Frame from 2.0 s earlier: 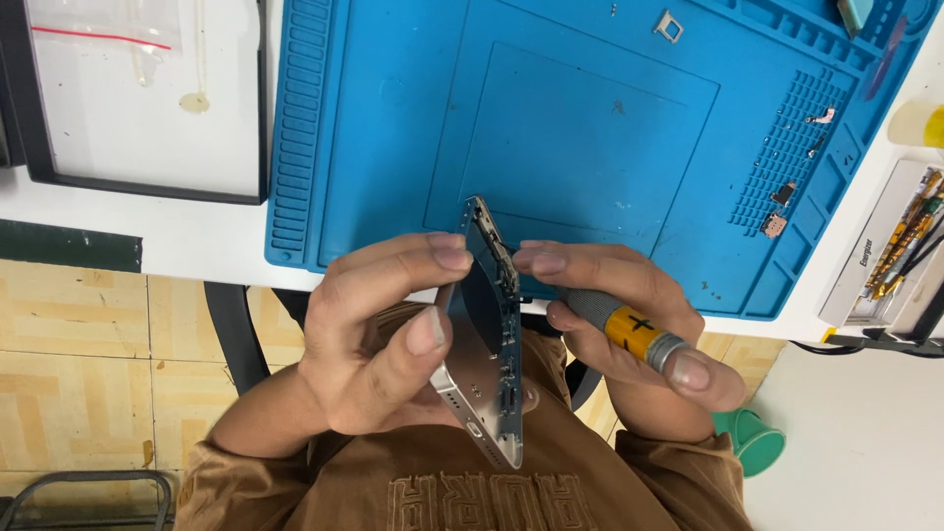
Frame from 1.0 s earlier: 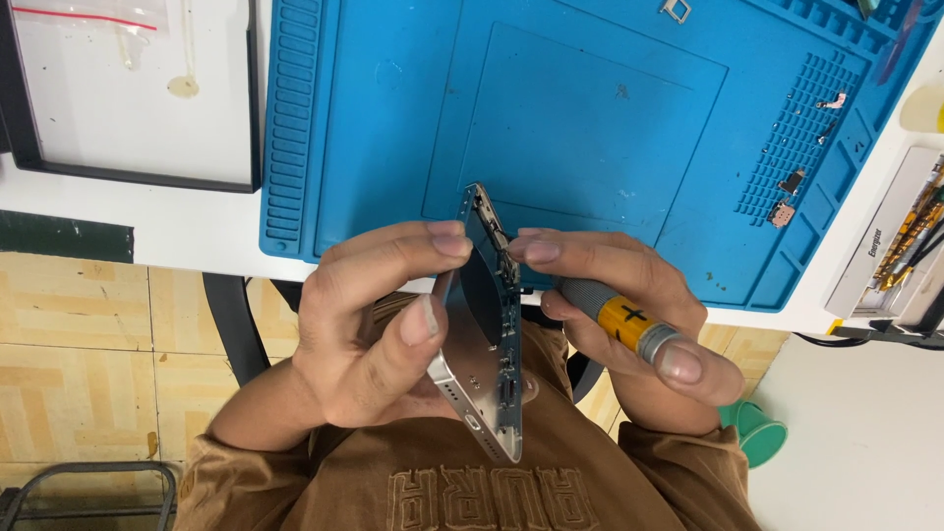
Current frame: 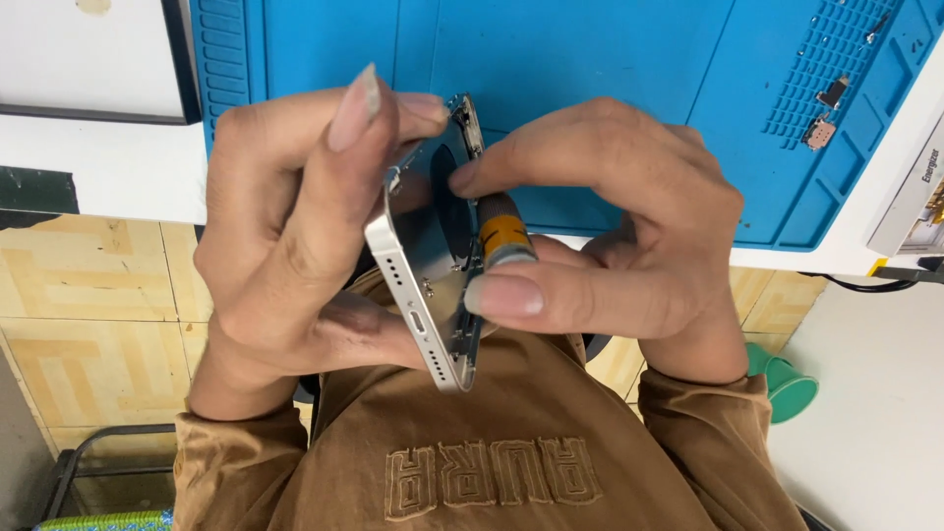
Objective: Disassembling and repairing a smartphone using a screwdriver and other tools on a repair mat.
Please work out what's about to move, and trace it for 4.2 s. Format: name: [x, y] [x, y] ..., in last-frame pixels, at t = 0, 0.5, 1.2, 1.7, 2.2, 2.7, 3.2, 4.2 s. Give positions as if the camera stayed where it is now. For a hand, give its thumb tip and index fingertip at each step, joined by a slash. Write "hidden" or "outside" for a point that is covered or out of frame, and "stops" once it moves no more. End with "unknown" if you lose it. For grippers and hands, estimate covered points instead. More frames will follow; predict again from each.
silver smartphone back housing: [434, 248] [431, 249] [412, 244] [422, 239] [419, 248] [424, 285] [381, 324] [416, 314]
grey and yellow precision screwdriver: [501, 233] [511, 221] [478, 234] [503, 225] [483, 237] [482, 252] [691, 213] hidden
left hand: [467, 345]/[371, 104] [453, 338]/[350, 96] [459, 309]/[328, 92] [471, 326]/[349, 95] [456, 356]/[348, 87] [486, 397]/[346, 155] [423, 403]/[221, 235] [395, 375]/[350, 308]
right hand: [502, 276]/[473, 270] [485, 264]/[494, 182] [560, 242]/[475, 291] [454, 264]/[451, 184] [474, 256]/[471, 280] [443, 305]/[462, 234] unknown

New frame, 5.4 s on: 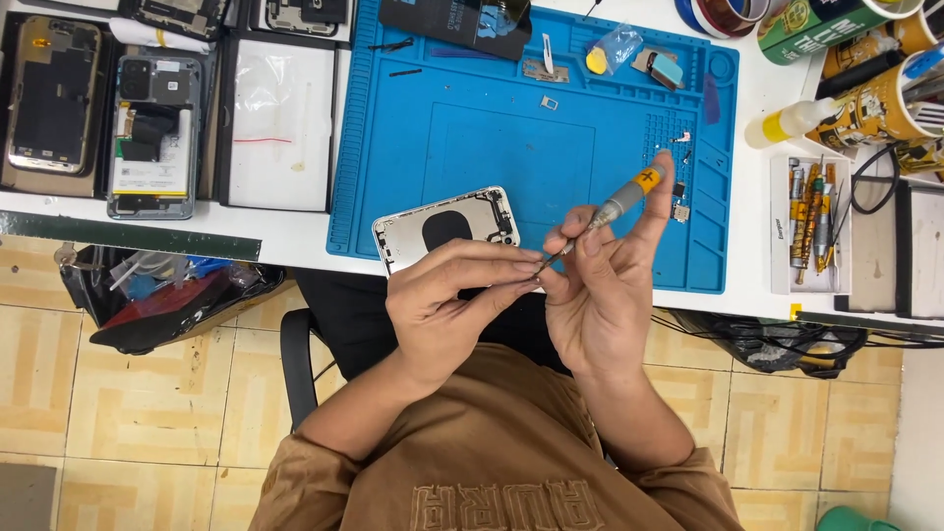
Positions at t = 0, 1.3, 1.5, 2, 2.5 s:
grey and yellow precision screwdriver: [605, 214] [637, 228] [638, 229] [640, 225] [651, 201]
left hand: [536, 283]/[525, 269] [535, 290]/[523, 277] [538, 290]/[523, 274] [522, 303]/[479, 235] [434, 266]/[382, 190]
right hand: [590, 234]/[666, 164] [599, 250]/[721, 194] [602, 249]/[724, 194] [608, 237]/[731, 189] [618, 200]/[741, 192]

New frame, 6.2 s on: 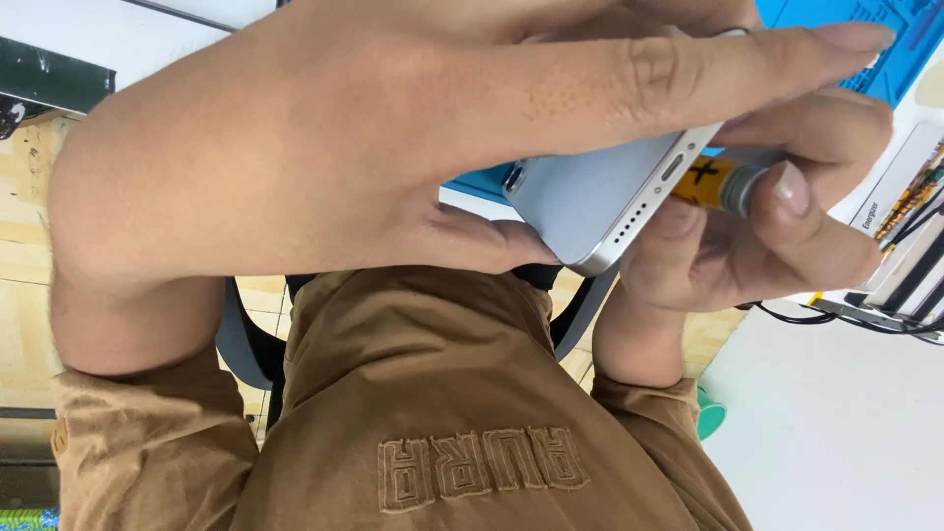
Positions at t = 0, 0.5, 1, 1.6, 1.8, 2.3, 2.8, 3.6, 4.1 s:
silver smartphone back housing: hidden hidden [541, 164] [491, 152] [504, 131] [524, 146] [570, 116] stops
grey and yellow precision screwdriver: [701, 180] [700, 176] [759, 190] [904, 122] [907, 112] outside outside outside outside
right hand: [683, 205]/[779, 196] [674, 198]/[776, 204] [690, 212]/[856, 217] [772, 138]/outside [772, 138]/outside unknown

